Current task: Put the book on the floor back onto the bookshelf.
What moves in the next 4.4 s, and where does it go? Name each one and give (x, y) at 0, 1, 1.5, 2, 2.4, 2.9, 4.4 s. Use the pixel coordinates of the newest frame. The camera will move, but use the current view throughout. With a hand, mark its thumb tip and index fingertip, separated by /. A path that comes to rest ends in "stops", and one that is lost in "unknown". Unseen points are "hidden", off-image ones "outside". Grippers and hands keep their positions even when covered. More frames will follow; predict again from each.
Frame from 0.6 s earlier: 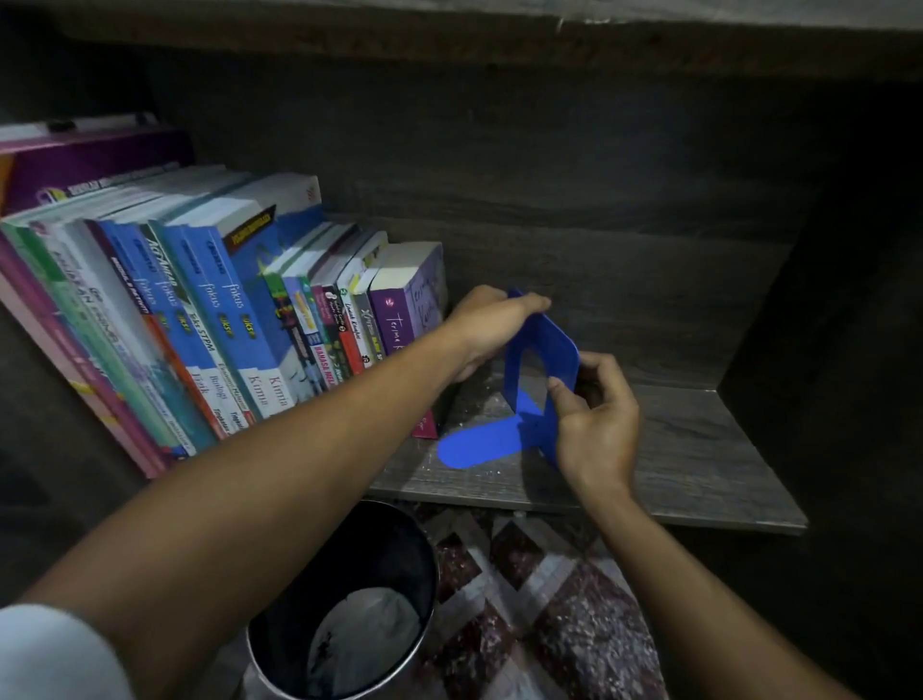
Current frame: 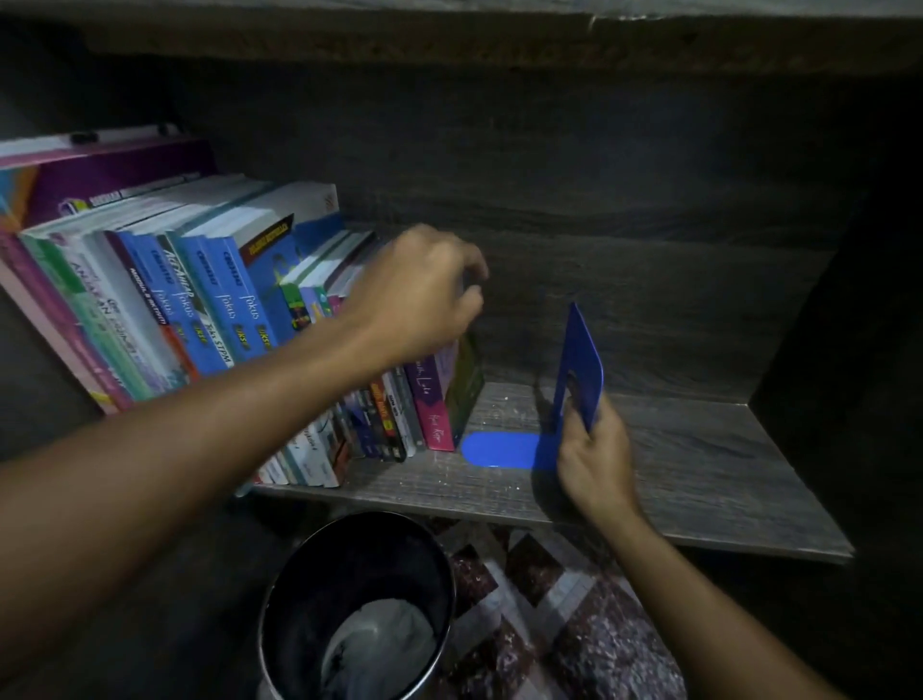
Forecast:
blue metal bookend: (573, 393) (496, 363) (503, 371) (497, 366) (498, 383) (457, 362) hidden
left hand: (485, 283)/(489, 262) (443, 339)/(437, 274) (234, 390)/(183, 394) (266, 442)/(203, 412) (398, 408)/(375, 321) (414, 353)/(426, 276) (192, 451)/(140, 402)
right hand: (566, 406)/(560, 382) (474, 391)/(493, 330) (513, 347)/(478, 336) (489, 355)/(465, 347) (489, 362)/(488, 350) (452, 353)/(452, 344) (433, 365)/(434, 356)

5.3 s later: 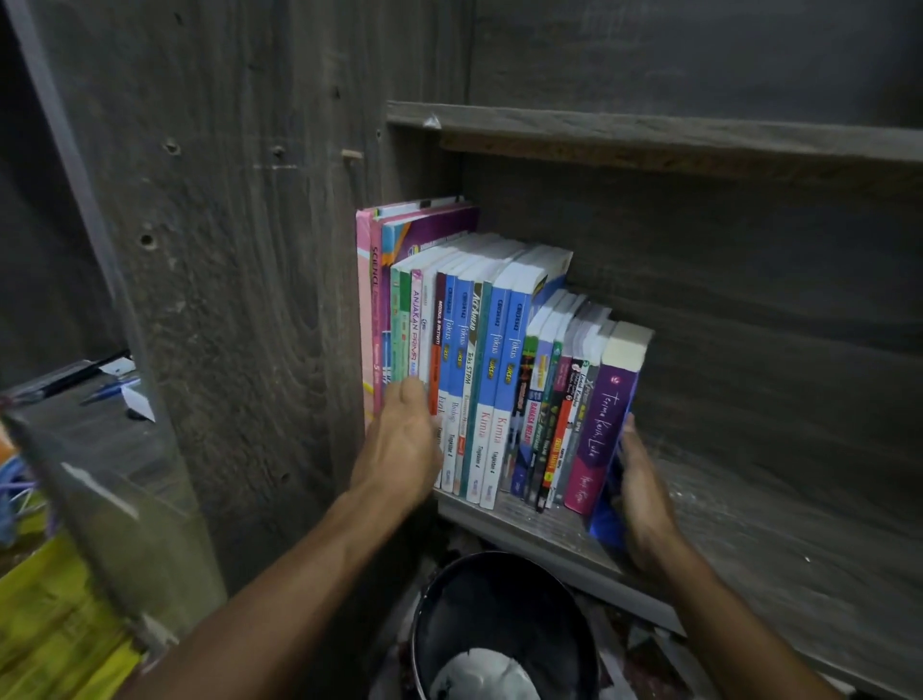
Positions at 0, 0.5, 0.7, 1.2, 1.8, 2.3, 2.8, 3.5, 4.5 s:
left hand: (446, 408)/(431, 394) (555, 439)/(536, 460) (586, 436)/(568, 449) (571, 423)/(552, 406) (556, 424)/(559, 431) (553, 403)/(580, 326) (597, 394)/(613, 354) (565, 391)/(618, 317) (422, 441)/(401, 343)
right hand: (622, 418)/(605, 412) (617, 428)/(603, 413) (613, 431)/(605, 411) (618, 435)/(619, 410) (618, 438)/(619, 410) (618, 438)/(618, 410) (617, 432)/(616, 410) (629, 430)/(613, 405) (627, 429)/(604, 406)

